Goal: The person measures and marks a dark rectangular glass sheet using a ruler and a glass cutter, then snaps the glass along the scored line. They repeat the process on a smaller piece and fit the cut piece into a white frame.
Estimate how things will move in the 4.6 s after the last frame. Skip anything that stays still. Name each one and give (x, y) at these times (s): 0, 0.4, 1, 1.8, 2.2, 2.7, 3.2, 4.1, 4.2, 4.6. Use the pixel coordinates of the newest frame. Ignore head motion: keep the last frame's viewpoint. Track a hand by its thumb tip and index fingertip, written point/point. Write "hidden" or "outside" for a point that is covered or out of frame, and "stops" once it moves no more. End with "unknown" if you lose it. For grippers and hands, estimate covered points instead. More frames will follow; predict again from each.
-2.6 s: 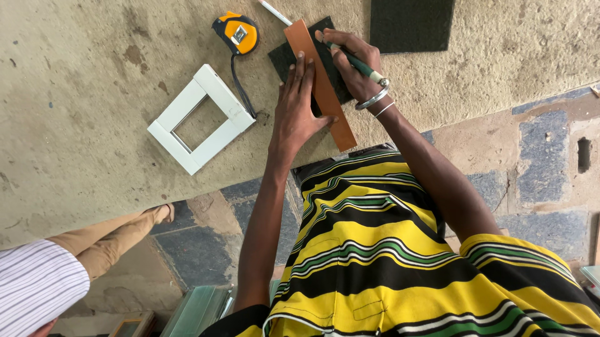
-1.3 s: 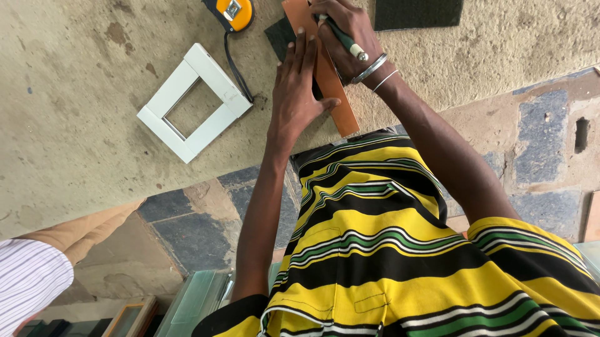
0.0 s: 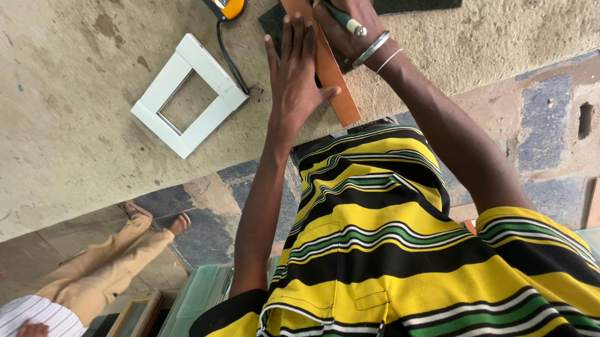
green glass cutter: (341, 18) outside (418, 5) (337, 32) (336, 41) (337, 55) (367, 135) (414, 71) (400, 69) (372, 57)
orange straightedge ruler: (324, 58) (317, 57) (325, 59) (320, 62) (323, 64) (315, 64) (315, 75) (268, 69) (257, 64) (250, 85)
left hand: (340, 94)/(306, 26) (337, 94)/(306, 30) (341, 92)/(310, 26) (338, 95)/(307, 29) (337, 94)/(307, 31) (332, 98)/(305, 36) (333, 100)/(306, 36) (301, 96)/(266, 76) (281, 98)/(250, 77) (266, 104)/(237, 84)
right hand: (318, 16)/(324, 17) outside outside (320, 23)/(313, 9) (318, 42)/(311, 25) (318, 49)/(312, 37) (347, 113)/(340, 105) (398, 69)/(388, 85) (385, 68)/(383, 76) (359, 70)/(371, 62)

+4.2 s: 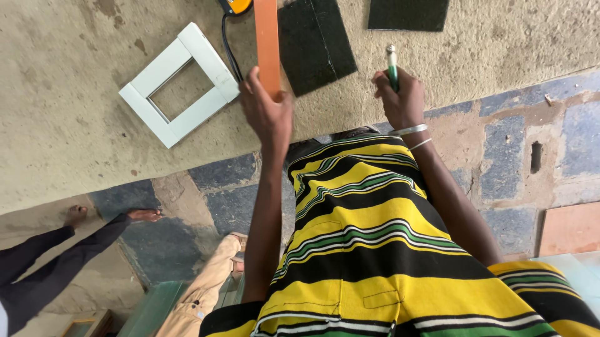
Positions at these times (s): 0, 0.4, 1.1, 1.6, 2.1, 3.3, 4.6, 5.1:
green glass cutter: (393, 75) (368, 62) (365, 59) (395, 53) (402, 81) (390, 57) (377, 43) (378, 43)
orange straightedge ruler: (268, 49) (260, 68) stops
small dark glass pane: (314, 43) (314, 43) (315, 37) (322, 42) (330, 34) outside (312, 6) (311, 8)
left hand: (281, 93)/(254, 69) (266, 97)/(241, 74) (325, 82)/(287, 60) (299, 64)/(296, 69) (321, 57)/(319, 49) (297, 34)/(287, 18) (307, 38)/(297, 22) (307, 40)/(297, 23)
right hand: (380, 72)/(377, 80) (355, 73)/(366, 67) (352, 72)/(364, 66) (367, 54)/(371, 56) (393, 65)/(383, 70) (426, 60)/(420, 52) (417, 56)/(410, 54) (418, 55)/(411, 54)

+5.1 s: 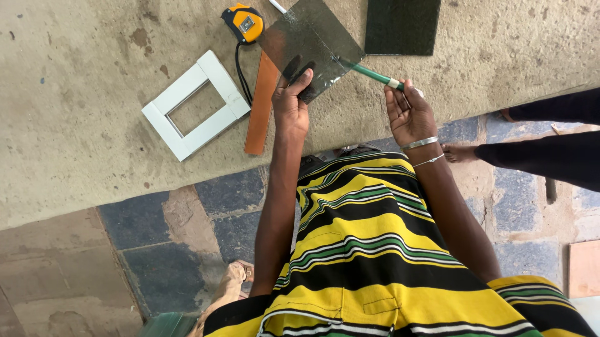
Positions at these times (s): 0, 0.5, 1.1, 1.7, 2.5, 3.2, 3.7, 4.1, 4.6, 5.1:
green glass cutter: (373, 75) (370, 76) (378, 73) (374, 68) (367, 65) (368, 64) (367, 63) (368, 61) (378, 62) (403, 57)
small dark glass pane: (310, 49) (311, 51) (323, 49) (324, 58) (331, 65) (333, 68) (334, 70) (336, 74) (326, 76) (313, 77)
left hand: (309, 73)/(300, 59) (309, 74)/(300, 59) (317, 79)/(310, 63) (316, 83)/(311, 66) (323, 90)/(317, 75) (323, 92)/(318, 76) (324, 95)/(318, 78) (327, 99)/(322, 81) (328, 96)/(322, 80) (318, 95)/(311, 82)
right hand: (409, 85)/(403, 84) (408, 86)/(402, 86) (410, 85)/(405, 84) (410, 79)/(404, 78) (410, 78)/(405, 77) (409, 80)/(405, 78) (407, 80)/(403, 77) (406, 81)/(403, 78) (411, 77)/(406, 75) (426, 71)/(425, 63)

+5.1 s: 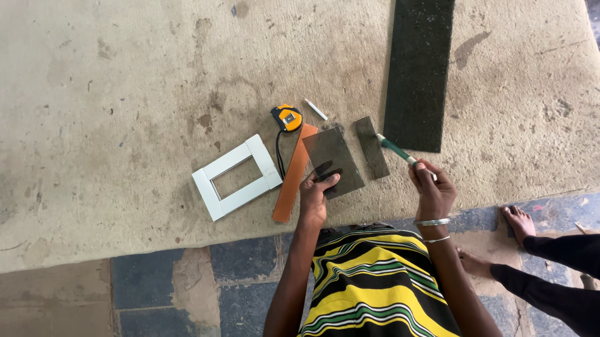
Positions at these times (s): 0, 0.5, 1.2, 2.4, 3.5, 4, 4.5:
green glass cutter: (404, 155) (456, 139) (460, 151) stops
orange and black tape measure: (288, 117) (288, 117) (288, 117) (288, 117) (288, 117) (289, 118) (298, 103)
left hand: (336, 177)/(332, 167) (340, 182)/(336, 169) (341, 181)/(336, 166) (324, 186)/(310, 167) (301, 172)/(292, 158) (304, 123)/(277, 102) (316, 111)/(289, 86)
right hand: (423, 167)/(422, 162) (476, 165)/(477, 162) (397, 178)/(407, 165) (371, 187)/(385, 165) (374, 185)/(389, 165) (377, 182)/(389, 164) (379, 174)/(389, 158)

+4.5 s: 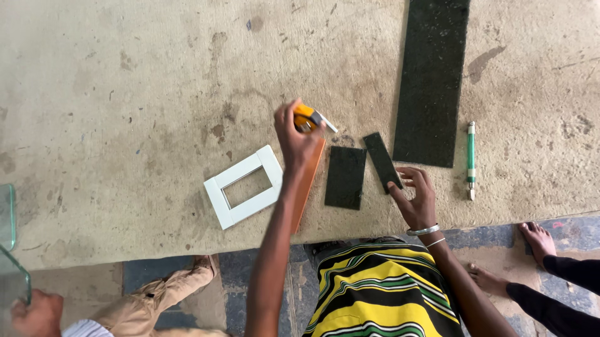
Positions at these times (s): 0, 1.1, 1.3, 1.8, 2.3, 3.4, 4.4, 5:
orange and black tape measure: (307, 117) (390, 220) (405, 221) (400, 211) (397, 213) (396, 211) (395, 210) (397, 199)
left hand: (324, 124)/(298, 101) (321, 206)/(307, 198) (330, 203)/(317, 197) (323, 200)/(316, 193) (327, 200)/(319, 192) (327, 199)/(320, 193) (325, 200)/(319, 193) (324, 183)/(317, 174)
right hand: (388, 186)/(398, 170) (387, 228)/(385, 212) (403, 230)/(397, 210) (397, 221)/(393, 203) (397, 219)/(391, 204) (399, 217)/(392, 204) (399, 218)/(391, 203) (393, 207)/(391, 190)

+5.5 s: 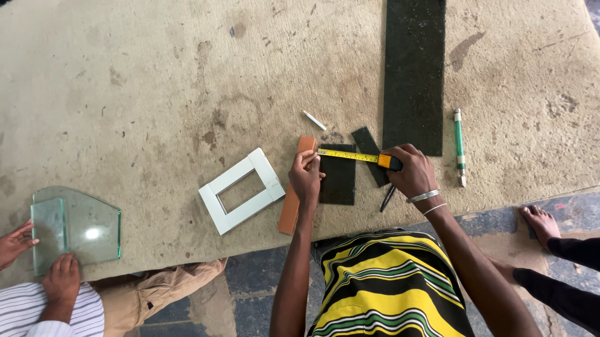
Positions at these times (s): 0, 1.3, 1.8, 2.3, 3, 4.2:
orange and black tape measure: (389, 162) (390, 150) (391, 148) (391, 145) (401, 172) (392, 200)
left hand: (317, 156)/(313, 152) (325, 158)/(321, 153) (325, 157)/(322, 152) (325, 157)/(322, 154) (321, 172)/(320, 168) (321, 202)/(319, 198)
right hand: (390, 170)/(384, 155) (395, 159)/(388, 145) (394, 155)/(388, 144) (392, 155)/(391, 143) (396, 179)/(394, 166) (394, 207)/(389, 195)

